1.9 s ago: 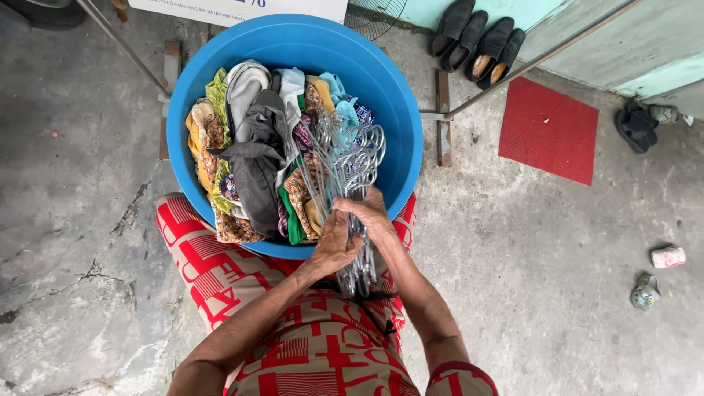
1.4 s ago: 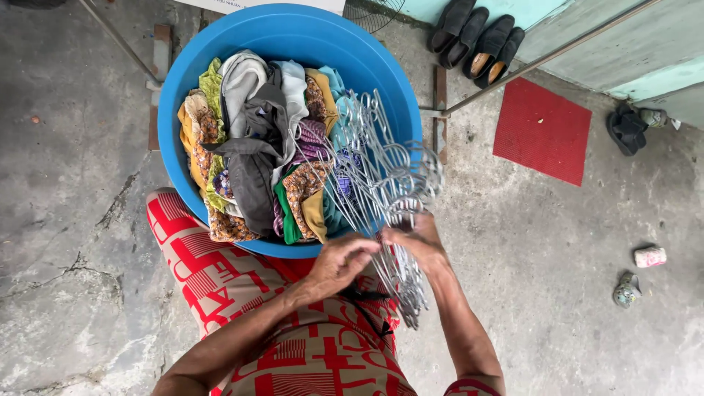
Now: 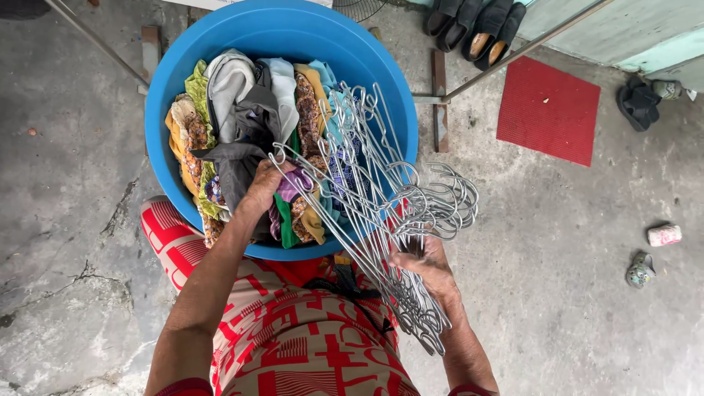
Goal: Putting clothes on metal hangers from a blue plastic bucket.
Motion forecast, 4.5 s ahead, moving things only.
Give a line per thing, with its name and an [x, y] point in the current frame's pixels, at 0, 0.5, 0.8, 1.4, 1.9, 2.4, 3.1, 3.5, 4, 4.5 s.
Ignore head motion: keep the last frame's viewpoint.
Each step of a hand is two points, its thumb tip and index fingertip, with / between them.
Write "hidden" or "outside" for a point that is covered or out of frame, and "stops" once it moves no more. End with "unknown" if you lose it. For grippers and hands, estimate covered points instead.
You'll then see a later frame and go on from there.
bunch of metal hangers: [396, 215] [396, 212] [382, 213] [378, 213] [373, 213] [379, 211] [418, 179] [387, 170] [424, 185] [438, 188]
purple striped garment: [293, 184] [299, 180] [299, 183] [297, 189] [295, 190] [282, 200] [275, 199] [289, 191] [296, 188] [296, 188]
blue plaid garment: [342, 167] [342, 167] [342, 167] [342, 167] [342, 167] [342, 167] [342, 167] [342, 167] [342, 167] [341, 138]
left hand: [293, 166]/[293, 165] [295, 168]/[295, 162] [297, 167]/[293, 166] [295, 170]/[298, 175] [295, 176]/[296, 175] [288, 178]/[295, 181] [275, 193]/[270, 188] [291, 200]/[290, 198] [342, 206]/[353, 190] [330, 188]/[333, 183]
right hand: [395, 258]/[397, 243] [396, 250]/[399, 239] [383, 255]/[388, 247] [378, 255]/[387, 244] [374, 253]/[382, 240] [386, 238]/[389, 220] [408, 189]/[415, 181] [371, 169]/[378, 162] [416, 197]/[416, 179] [424, 230]/[424, 210]

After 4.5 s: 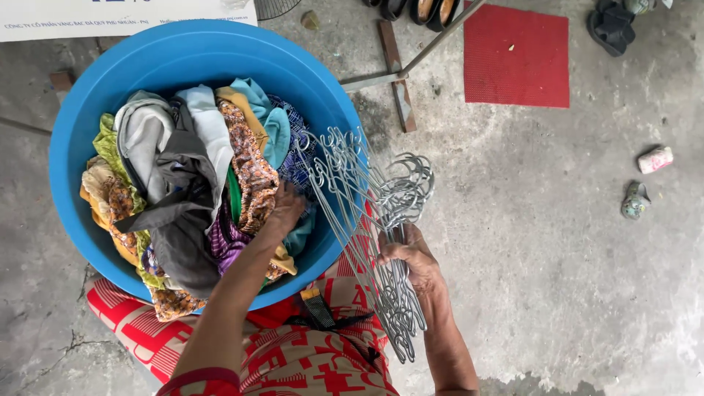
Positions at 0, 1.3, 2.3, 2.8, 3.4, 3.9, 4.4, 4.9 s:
bunch of metal hangers: [380, 225] [335, 192] [304, 225] stops
yellow lace garment: [104, 200] [104, 200] [104, 200] [104, 200] [104, 200] [113, 210] [154, 210] [197, 220]
purple striped garment: [225, 240] [225, 240] [245, 226] [254, 246] [267, 239] [256, 233] hidden hidden
orange floral garment: [174, 301] [174, 301] [174, 301] [202, 301] [220, 281] [220, 287] [221, 296] [149, 191]
lime green patterned garment: [110, 146] [110, 146] [110, 146] [110, 146] [110, 146] [110, 146] [129, 179] [219, 155]
dark gray garment: [179, 215] [179, 215] [179, 215] [179, 215] [179, 215] [179, 215] [216, 205] [293, 207]
blue plaid garment: [295, 154] [264, 239] stops
left hand: [295, 207]/[298, 200] [240, 244]/[224, 221] [164, 263]/[119, 260] [248, 310]/[235, 283] [255, 296]/[258, 275] [179, 234]/[121, 217] [200, 225]/[168, 215] [249, 231]/[256, 211]
right hand: [386, 254]/[385, 230] [332, 181]/[366, 159] [267, 261]/[251, 240] [276, 301]/[276, 272] [283, 301]/[282, 277] [256, 260]/[261, 235] [236, 236]/[236, 220] [286, 218]/[280, 223]

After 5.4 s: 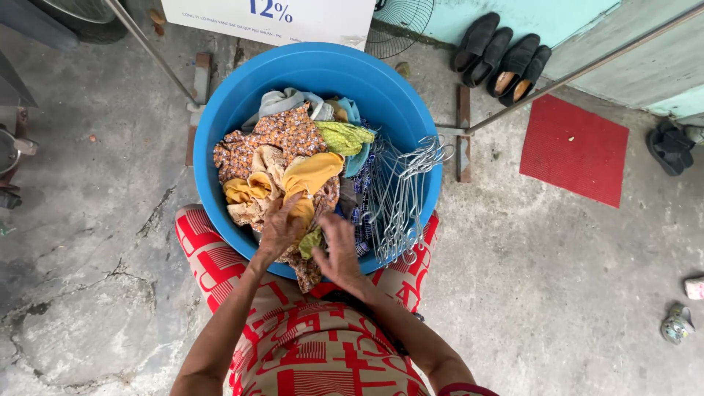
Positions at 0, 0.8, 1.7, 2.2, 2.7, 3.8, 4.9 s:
yellow lace garment: [286, 185] [313, 200] [334, 174] [314, 167] [333, 182] [322, 216] [331, 195]
left hand: [302, 221]/[302, 193] [351, 202]/[348, 191] [246, 172]/[240, 161] [200, 136]/[191, 121] [323, 169]/[305, 97] [312, 160]/[298, 143] [341, 144]/[321, 123]
right hand: [313, 246]/[319, 223] [330, 234]/[337, 218] [386, 157]/[391, 126] [381, 119]/[369, 95] [328, 160]/[321, 128] [348, 184]/[352, 137] [358, 184]/[372, 163]

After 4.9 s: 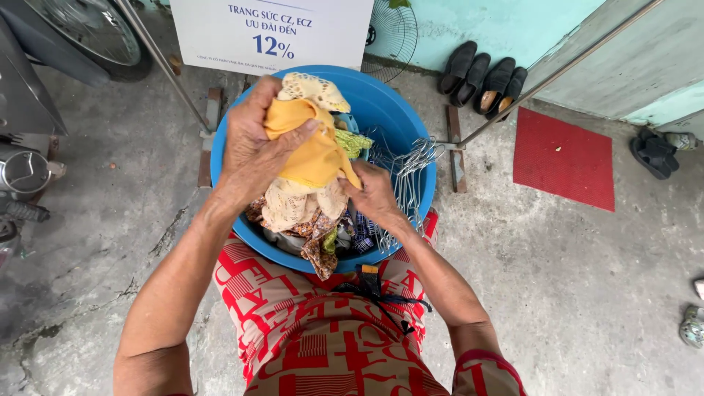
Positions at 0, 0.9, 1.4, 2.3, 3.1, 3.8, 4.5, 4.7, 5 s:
yellow lace garment: [306, 154] [315, 175] [305, 184] [263, 159] [280, 175] [286, 165] [293, 177] [306, 205] [263, 185]
single metal hanger: hidden hidden hidden hidden hidden [396, 138] [377, 125] [325, 128] [343, 153]
left hand: [316, 124]/[298, 108] [251, 133]/[243, 123] [222, 150]/[229, 143] [223, 147]/[221, 121] [265, 225]/[267, 212] [256, 166]/[261, 151] [304, 127]/[292, 129] [335, 135]/[320, 127] [244, 111]/[226, 115]
right hand: [340, 179]/[351, 159] [380, 133]/[376, 130] [383, 132]/[380, 127] [337, 91]/[329, 89] [378, 185]/[381, 189] [389, 183]/[390, 175] [363, 170]/[377, 158] [299, 171]/[317, 155] [364, 186]/[365, 184]

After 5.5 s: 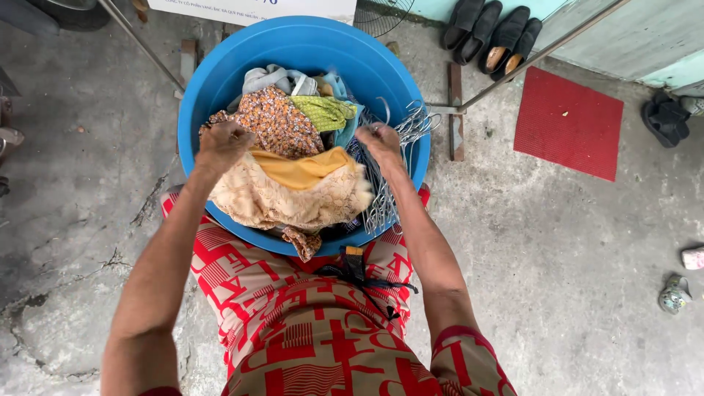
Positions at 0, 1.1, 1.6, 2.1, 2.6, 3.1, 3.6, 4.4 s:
yellow lace garment: [292, 189] [272, 170] [247, 174] [221, 175] [210, 185] [177, 200] [127, 229] [161, 167]
single metal hanger: [357, 137] [318, 118] [311, 137] [303, 145] [294, 147] [292, 139] [260, 121] [261, 85]
left hand: [253, 140]/[246, 142] [214, 136]/[227, 118] [193, 119]/[199, 93] [164, 104]/[163, 84] [151, 100]/[150, 80] [136, 94]/[145, 90] [139, 97]/[149, 91] [281, 169]/[283, 167]
right hand: [356, 133]/[358, 134] [347, 119]/[349, 139] [338, 140]/[346, 159] [326, 146]/[335, 164] [315, 151]/[325, 167] [309, 139]/[319, 155] [268, 122]/[283, 134] [258, 66]/[253, 93]

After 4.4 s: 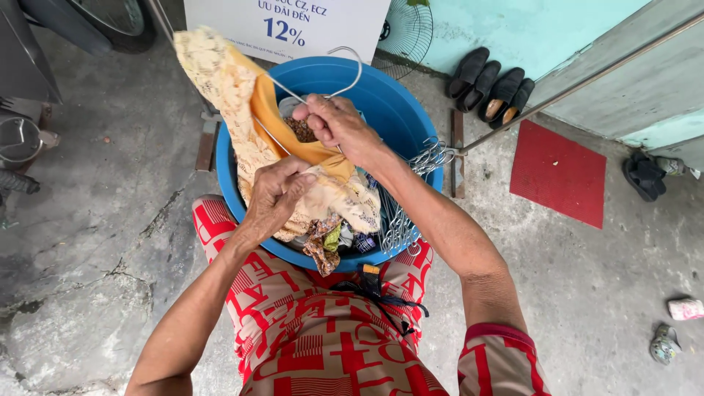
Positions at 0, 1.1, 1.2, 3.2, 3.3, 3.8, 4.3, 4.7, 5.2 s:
yellow lace garment: [280, 143] outside outside outside outside stops
single metal hanger: [308, 110] outside outside hidden hidden hidden hidden hidden hidden
orange floral garment: [319, 240] [319, 240] [319, 240] [319, 240] [319, 240] [294, 167] [286, 181] [291, 175] [299, 191]
lime green patterned garment: [347, 142] [347, 142] [347, 142] [347, 142] [347, 142] [347, 142] [330, 164] [340, 152] [333, 140]
left hand: [316, 182]/[316, 181] [314, 57]/[320, 13] [315, 35]/outside [228, 10]/outside [242, 52]/[216, 26] [320, 220]/[324, 214] [307, 258]/[304, 255] [328, 261]/[332, 250] [327, 241]/[336, 231]
right hand: [310, 94]/[299, 116] outside outside unknown

